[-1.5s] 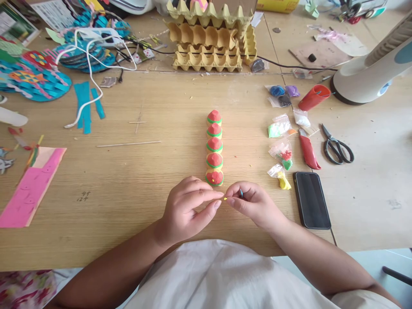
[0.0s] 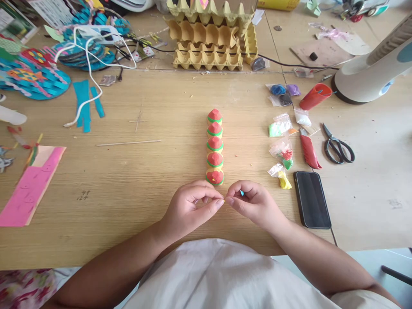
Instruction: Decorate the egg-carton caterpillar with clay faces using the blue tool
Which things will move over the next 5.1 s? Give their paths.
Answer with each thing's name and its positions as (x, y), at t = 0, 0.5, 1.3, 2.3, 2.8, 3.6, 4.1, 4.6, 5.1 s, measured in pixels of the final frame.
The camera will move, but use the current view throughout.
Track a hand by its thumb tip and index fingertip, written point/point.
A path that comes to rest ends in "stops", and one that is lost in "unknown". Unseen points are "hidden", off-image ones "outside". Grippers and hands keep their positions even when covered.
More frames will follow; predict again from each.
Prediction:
blue plastic sculpting tool: (242, 193) (242, 192) (246, 194) (246, 213) (248, 207) (245, 187) (244, 199) stops
tiny yellow clay eye: (224, 199) (224, 198) (222, 196) (223, 198) (224, 196) (226, 181) (226, 182) (227, 184) (229, 184)
left hand: (223, 197)/(225, 200) (222, 194)/(224, 198) (219, 192)/(223, 194) (224, 194)/(225, 198) (220, 191)/(224, 196) (214, 177)/(216, 166) (220, 183)/(222, 169) (222, 185)/(224, 169) (222, 186)/(224, 171)
right hand: (224, 199)/(232, 198) (225, 196)/(231, 197) (231, 189)/(227, 188) (229, 198)/(224, 194) (231, 194)/(226, 193) (230, 180)/(226, 179) (233, 182)/(228, 181) (235, 184)/(229, 182) (235, 183)/(232, 183)

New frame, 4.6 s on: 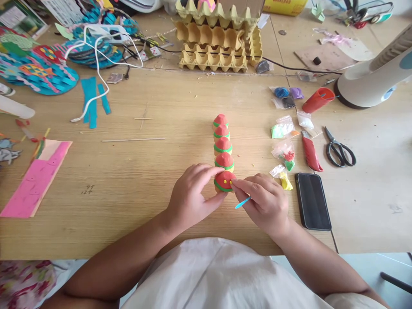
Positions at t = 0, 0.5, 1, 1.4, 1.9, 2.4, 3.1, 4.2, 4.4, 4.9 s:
blue plastic sculpting tool: (247, 200) (249, 199) (254, 193) (254, 199) (262, 175) (257, 171) (249, 175) (241, 183) stops
right hand: (238, 183)/(232, 180) (238, 182)/(236, 181) (237, 181)/(239, 185) (244, 184)/(237, 184) (250, 170)/(242, 172) (252, 161)/(255, 175) (252, 166)/(249, 180) (238, 175)/(245, 187) stops

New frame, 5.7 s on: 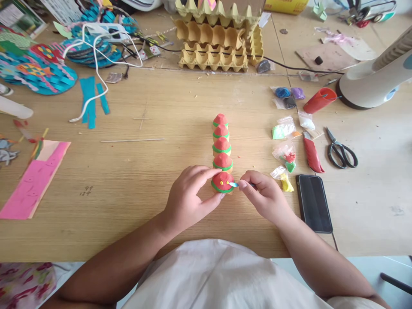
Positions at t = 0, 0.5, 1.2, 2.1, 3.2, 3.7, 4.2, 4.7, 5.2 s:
blue plastic sculpting tool: (241, 185) (242, 185) (241, 186) (241, 186) (252, 178) (243, 192) (245, 191) (246, 194) (247, 196)
left hand: (222, 185)/(225, 169) (222, 185)/(225, 169) (222, 185)/(225, 169) (222, 185)/(225, 170) (219, 187)/(223, 181) (223, 186)/(226, 187) (223, 191)/(227, 193) (227, 192)/(231, 186) (228, 193)/(231, 191)
right hand: (239, 176)/(246, 189) (238, 177)/(245, 190) (238, 176)/(245, 190) (239, 178)/(245, 190) (254, 168)/(252, 184) (241, 189)/(231, 202) (228, 197)/(228, 196) (227, 191)/(231, 197) (225, 193)/(229, 200)

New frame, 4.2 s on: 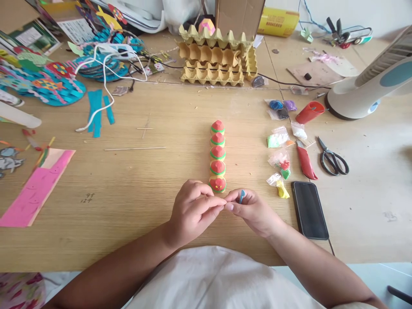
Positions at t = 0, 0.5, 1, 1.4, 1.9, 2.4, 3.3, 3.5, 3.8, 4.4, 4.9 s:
blue plastic sculpting tool: (241, 197) (242, 200) (243, 202) (245, 199) (247, 200) (250, 203) (247, 204) (248, 205) (247, 210) (246, 205) (248, 204)
left hand: (221, 197)/(225, 200) (225, 199)/(228, 193) (226, 199)/(228, 197) (223, 197)/(225, 196) (222, 196)/(229, 193) (226, 200)/(228, 192) (226, 204)/(228, 194) (227, 204)/(228, 195) (225, 202)/(228, 196) (220, 199)/(227, 195) (223, 200)/(227, 194)
right hand: (225, 203)/(226, 202) (224, 197)/(229, 204) (223, 200)/(227, 206) (225, 200)/(223, 205) (227, 197)/(228, 198) (227, 199)/(226, 200) (224, 202)/(223, 207) (225, 199)/(231, 212) (224, 203)/(226, 211) (222, 205)/(222, 206) (225, 199)/(225, 203)

